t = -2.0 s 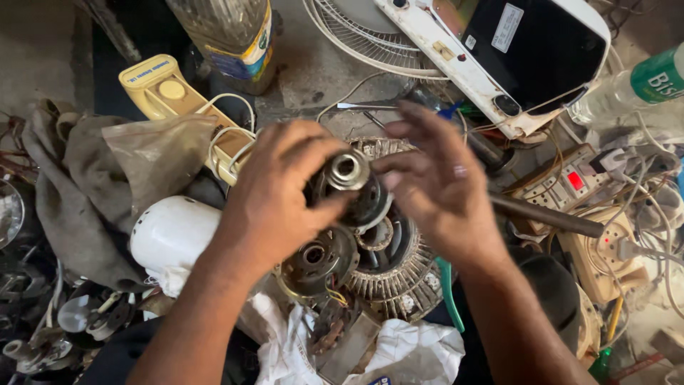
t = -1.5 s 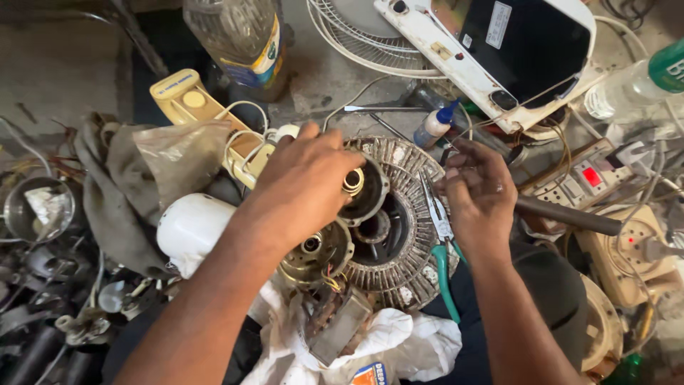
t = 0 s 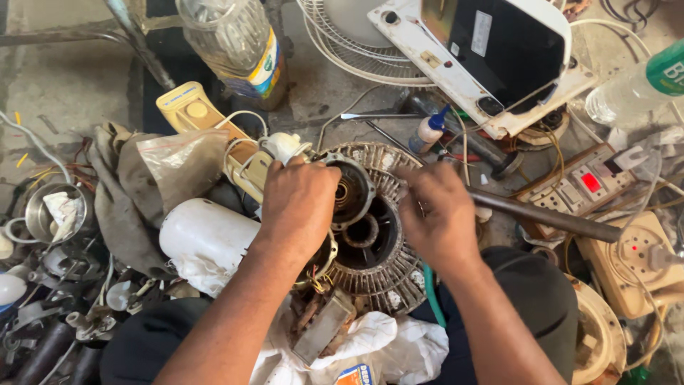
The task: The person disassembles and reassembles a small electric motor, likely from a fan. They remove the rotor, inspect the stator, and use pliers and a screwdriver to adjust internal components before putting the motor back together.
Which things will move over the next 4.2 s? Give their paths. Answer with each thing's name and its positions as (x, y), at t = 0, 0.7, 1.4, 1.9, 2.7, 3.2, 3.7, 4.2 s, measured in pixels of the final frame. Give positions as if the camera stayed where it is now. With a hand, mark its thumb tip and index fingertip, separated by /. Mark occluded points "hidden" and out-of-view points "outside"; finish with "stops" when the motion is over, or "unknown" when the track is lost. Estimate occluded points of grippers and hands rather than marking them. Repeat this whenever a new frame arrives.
left hand: (322, 187)/(330, 188) (330, 194)/(335, 192) (336, 191)/(314, 125) (326, 183)/(316, 130) (325, 174)/(334, 155) (323, 178)/(334, 156) (324, 175)/(334, 150) (326, 182)/(331, 146)
right hand: (406, 194)/(395, 171) (363, 204)/(359, 180) (358, 207)/(366, 177) (357, 208)/(360, 183) (353, 213)/(356, 188) (350, 210)/(354, 182) (349, 208)/(356, 182) (357, 212)/(354, 182)

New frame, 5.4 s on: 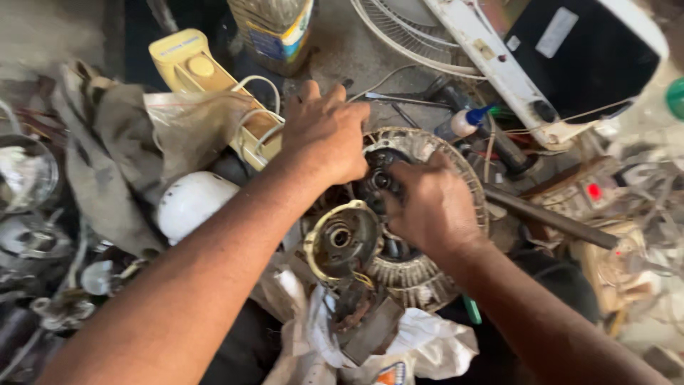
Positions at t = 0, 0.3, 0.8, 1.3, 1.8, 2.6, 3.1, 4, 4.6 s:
dark round motor end cover: (383, 179) (379, 179) (377, 178) (378, 179) (375, 178) (358, 174) (326, 153) (368, 173) (380, 182)
left hand: (352, 162)/(358, 122) (352, 162)/(360, 122) (346, 177)/(362, 138) (354, 190)/(361, 148) (357, 182)/(358, 146) (342, 188)/(347, 125) (330, 169)/(348, 113) (359, 176)/(369, 136) (368, 180)/(374, 143)
right hand: (384, 196)/(390, 170) (383, 196)/(386, 158) (381, 199)/(398, 137) (381, 198)/(400, 137) (379, 194)/(384, 133) (592, 283)/(611, 262) outside/(588, 384) (585, 328)/(600, 317) (415, 253)/(403, 218)

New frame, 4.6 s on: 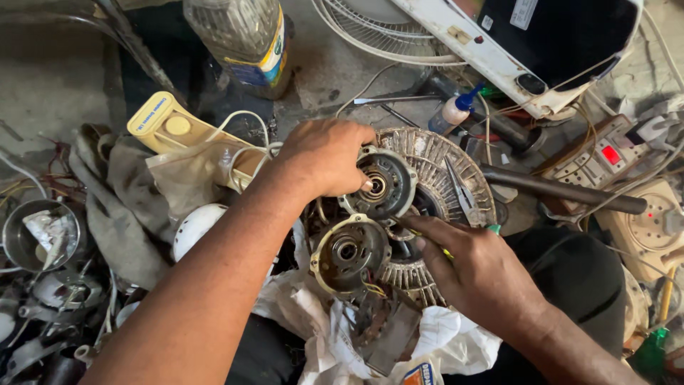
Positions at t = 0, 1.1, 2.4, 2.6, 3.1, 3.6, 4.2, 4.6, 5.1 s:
small yellow-handled screwdriver: (436, 245) (397, 230) hidden hidden (422, 244) (410, 244) (418, 244) (412, 239) (416, 238)
left hand: (367, 185)/(367, 147) (365, 185)/(369, 153) (372, 188)/(369, 150) (374, 190)/(371, 151) (374, 188)/(374, 148) (375, 186)/(375, 146) (372, 195)/(391, 174) (375, 190)/(385, 172) (375, 187)/(385, 169)
right hand: (423, 250)/(406, 217) (407, 242)/(409, 233) (402, 244)/(395, 220) (402, 241)/(396, 220) (404, 233)/(399, 216) (386, 224)/(383, 210) (401, 234)/(397, 219) (397, 230)/(392, 215) (399, 237)/(395, 219)

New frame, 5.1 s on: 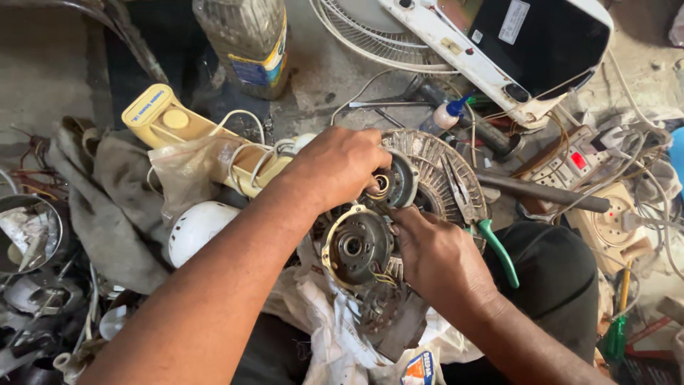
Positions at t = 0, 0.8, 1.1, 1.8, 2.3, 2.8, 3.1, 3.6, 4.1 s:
small yellow-handled screwdriver: (414, 234) (422, 233) hidden hidden hidden (398, 197) (398, 204) (400, 217) hidden
right hand: (399, 233)/(395, 216) (401, 222)/(397, 211) (393, 220)/(386, 206) (404, 234)/(396, 213) (399, 224)/(397, 214) (404, 199)/(401, 194) (400, 208)/(394, 198) (408, 233)/(389, 203) (402, 207)/(397, 196)

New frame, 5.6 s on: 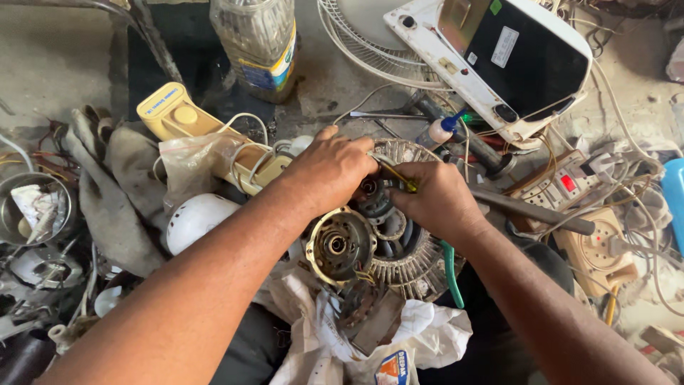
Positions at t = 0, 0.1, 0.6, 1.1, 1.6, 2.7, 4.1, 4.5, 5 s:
small yellow-handled screwdriver: (398, 176) (396, 176) (385, 175) (384, 179) (377, 190) (383, 149) (429, 173) (411, 188) (398, 194)
left hand: (360, 174)/(366, 180) (360, 174)/(367, 179) (343, 185)/(349, 159) (352, 180)/(333, 147) (353, 178)/(335, 146) (344, 184)/(343, 161) (349, 199)/(341, 174) stops
right hand: (393, 196)/(390, 174) (387, 198)/(387, 176) (368, 193)/(381, 182) (373, 194)/(380, 181) (367, 198)/(374, 182) (366, 200)/(380, 146) (414, 181)/(395, 156) (402, 197)/(381, 179) (398, 206)/(392, 182)

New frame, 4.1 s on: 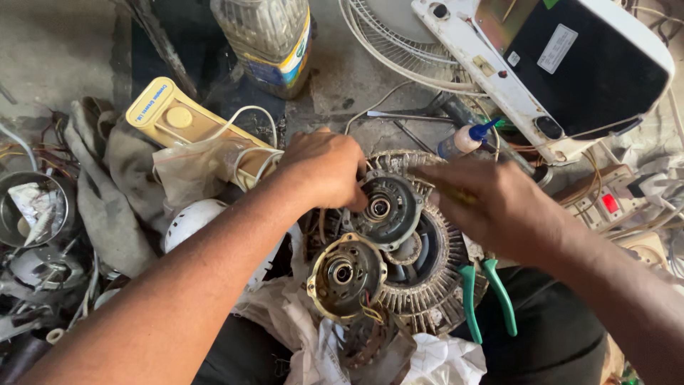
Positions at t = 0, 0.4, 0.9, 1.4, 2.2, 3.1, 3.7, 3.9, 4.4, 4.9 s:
dark round motor end cover: (385, 209) (383, 210) (383, 208) (385, 208) (384, 202) (386, 197) (388, 196) (386, 194) stops
small yellow-handled screwdriver: (451, 190) (429, 207) (414, 211) (402, 203) (398, 210) (397, 239) hidden hidden hidden hidden
left hand: (360, 211)/(352, 182) (357, 212)/(354, 182) (360, 206)/(358, 183) (358, 203)/(358, 182) (361, 215)/(356, 176) (376, 203)/(370, 161) (377, 205)/(367, 164) (377, 202)/(366, 163) stops
right hand: (434, 199)/(413, 169) (418, 217)/(396, 193) (413, 225)/(409, 196) (386, 225)/(397, 199) (387, 221)/(399, 205) (415, 263)/(400, 232) (403, 261)/(394, 232) (397, 247)/(395, 228) (397, 240)/(397, 229) (409, 248)/(396, 224)

